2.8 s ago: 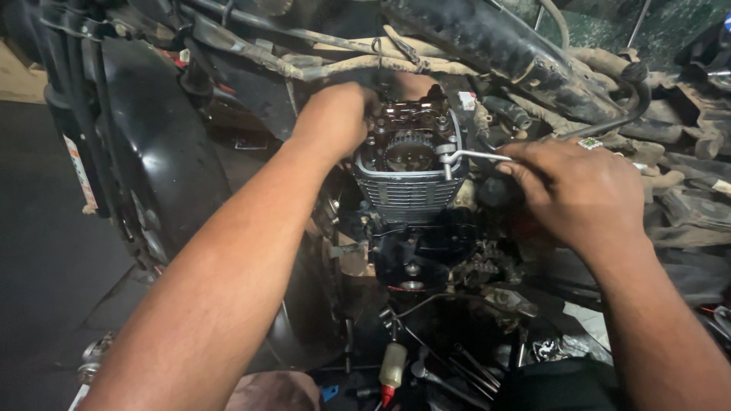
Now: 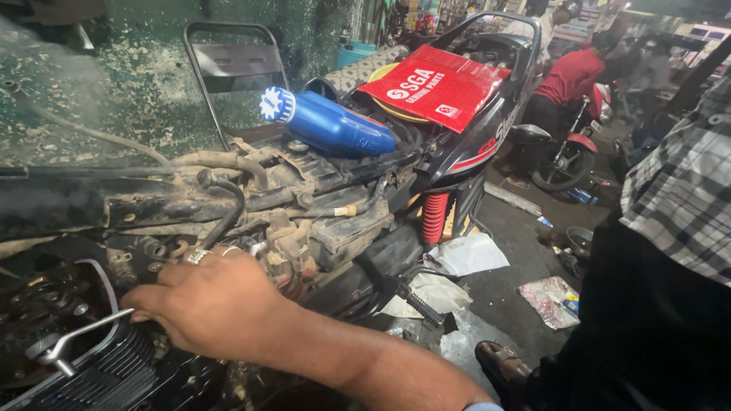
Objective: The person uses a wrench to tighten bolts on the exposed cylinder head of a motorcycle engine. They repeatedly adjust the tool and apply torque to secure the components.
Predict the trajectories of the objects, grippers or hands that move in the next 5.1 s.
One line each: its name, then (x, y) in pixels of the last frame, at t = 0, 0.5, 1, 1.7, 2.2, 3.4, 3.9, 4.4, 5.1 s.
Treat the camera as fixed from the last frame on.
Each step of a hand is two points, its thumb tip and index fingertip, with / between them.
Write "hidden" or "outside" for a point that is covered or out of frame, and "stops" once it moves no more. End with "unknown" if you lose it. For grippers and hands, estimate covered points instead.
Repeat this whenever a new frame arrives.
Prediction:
silver offset ring wrench: (108, 320) (113, 316) (117, 312) (122, 299) (120, 300) hidden hidden (272, 245) (106, 341)
right hand: (144, 321)/(135, 304) (149, 318)/(138, 300) (154, 313)/(146, 294) (145, 301)/(144, 284) (146, 304)/(148, 288) (262, 387)/(218, 363) unknown

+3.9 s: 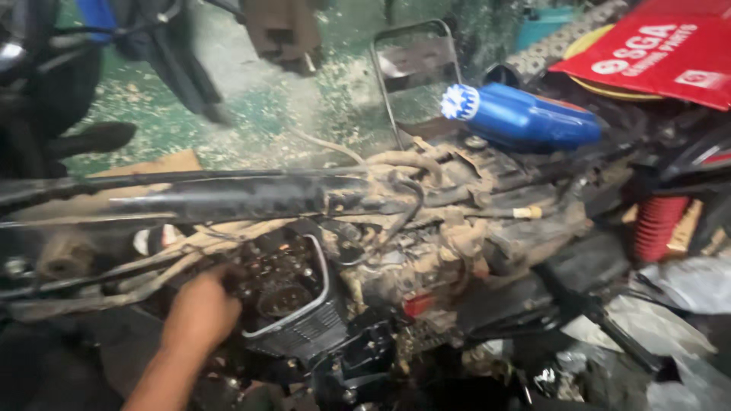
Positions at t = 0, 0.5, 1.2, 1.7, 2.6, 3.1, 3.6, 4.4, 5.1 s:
silver offset ring wrench: hidden (444, 257) (312, 315) (311, 309) (318, 303) (318, 302) (312, 307) stops
left hand: (228, 299)/(238, 273) (233, 300)/(235, 270) (238, 284)/(244, 268) (237, 282)/(244, 268) (237, 270)/(240, 270) (234, 287)/(241, 268) (238, 279)/(227, 270) (239, 280)/(237, 272) (229, 296)/(237, 262)

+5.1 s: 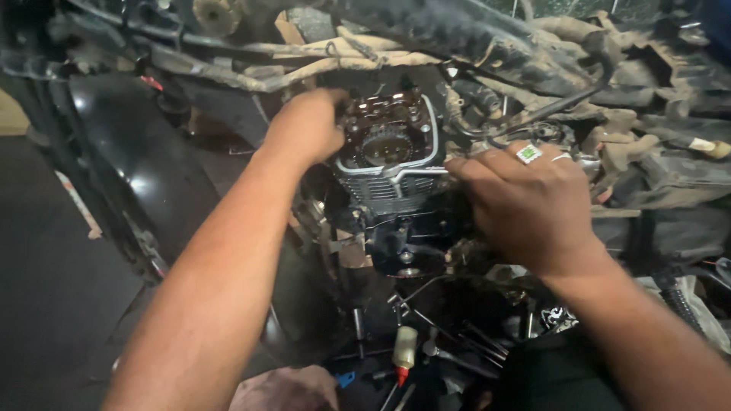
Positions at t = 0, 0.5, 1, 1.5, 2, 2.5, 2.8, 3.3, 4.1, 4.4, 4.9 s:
silver offset ring wrench: (435, 170) (433, 170) (439, 166) (444, 171) (459, 170) (454, 169) (454, 169) (454, 169) (444, 174) stops
left hand: (332, 131)/(346, 100) (344, 121)/(347, 108) stops
right hand: (471, 174)/(458, 166) (474, 182)/(454, 167) (478, 177)/(458, 164) (484, 181)/(471, 173) (494, 172)/(483, 167) (489, 170)/(477, 167) (484, 171)/(488, 174) (487, 174)/(476, 169) (481, 182)/(468, 174) (479, 179)/(465, 170) (484, 184)/(464, 170)

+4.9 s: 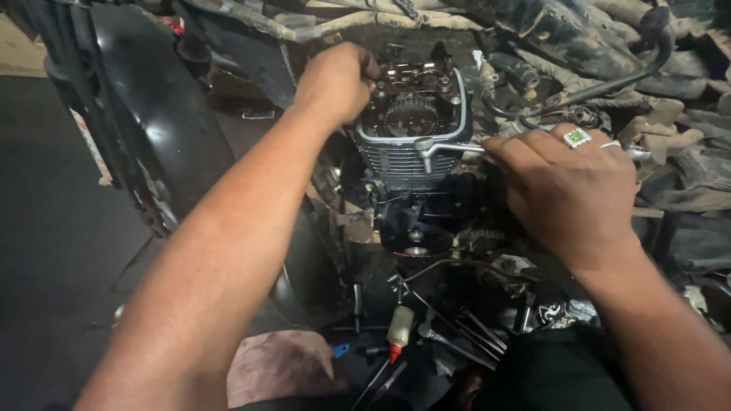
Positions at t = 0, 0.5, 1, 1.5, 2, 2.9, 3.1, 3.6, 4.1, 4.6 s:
silver offset ring wrench: (471, 147) (473, 146) (482, 142) (484, 142) (490, 141) (483, 142) (481, 141) (475, 144) stops
left hand: (371, 86)/(373, 73) (371, 87)/(373, 74) (372, 85)/(374, 71) (371, 86)/(373, 73) (369, 86)/(373, 73) (363, 121)/(370, 64) (356, 97)/(373, 64) (365, 72)/(354, 68) (364, 72)/(360, 67) (359, 82)/(366, 68)
right hand: (511, 163)/(492, 146) (510, 158)/(496, 146) (514, 153)/(505, 144) (514, 146)/(520, 152) (517, 143)/(521, 146) (520, 148)/(509, 144) (514, 144)/(510, 145) (515, 155)/(498, 142) (514, 167)/(493, 143) (515, 166)/(496, 146)

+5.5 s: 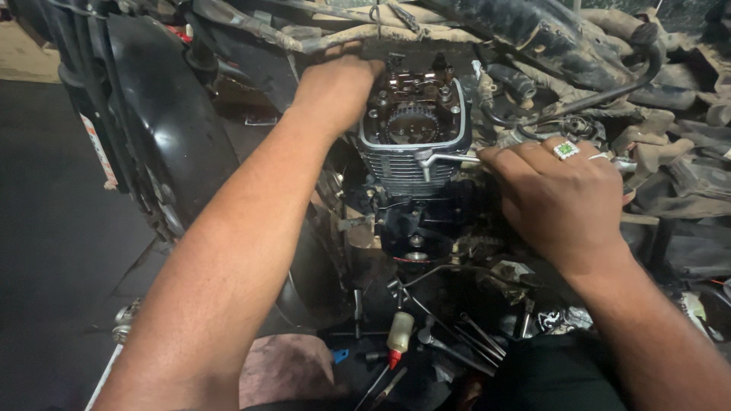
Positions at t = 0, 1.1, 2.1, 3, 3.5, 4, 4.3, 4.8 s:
silver offset ring wrench: (467, 159) (467, 159) (490, 166) (578, 263) (574, 281) (521, 220) (479, 195) (456, 197)
left hand: (357, 89)/(376, 73) (370, 95)/(375, 83) (342, 114)/(352, 91) (286, 213)/(277, 186) unknown
right hand: (503, 164)/(488, 156) (508, 171)/(489, 157) (521, 189)/(516, 169) (622, 282)/(613, 280) (626, 311)/(614, 301) (558, 234)/(551, 219) (511, 193)/(496, 186) (495, 203)/(474, 193)

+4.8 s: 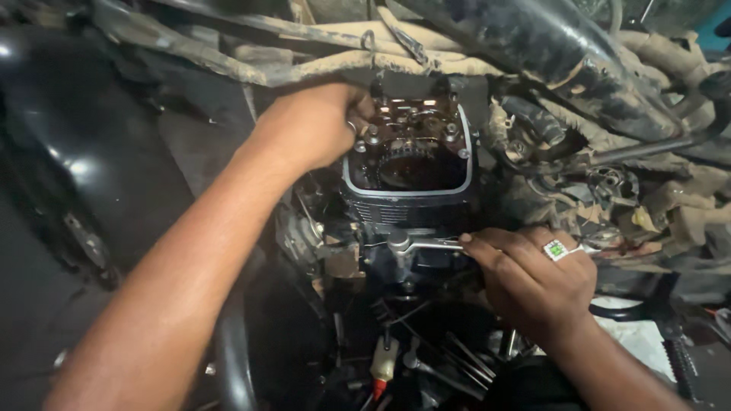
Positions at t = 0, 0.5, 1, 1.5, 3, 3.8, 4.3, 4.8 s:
silver offset ring wrench: (450, 244) (430, 233) (457, 247) (469, 250) (474, 251) (471, 253) (464, 253) (464, 253)
left hand: (352, 128)/(364, 112) (348, 114)/(356, 101) (335, 120)/(357, 105) (350, 119)/(355, 105) (354, 117)/(356, 102) stops
right hand: (495, 253)/(471, 245) (478, 256)/(450, 226) (502, 273)/(480, 241) (513, 274)/(490, 246) (517, 268)/(495, 246) (517, 271)/(492, 249) (509, 272)/(482, 251) (509, 273)/(481, 250)

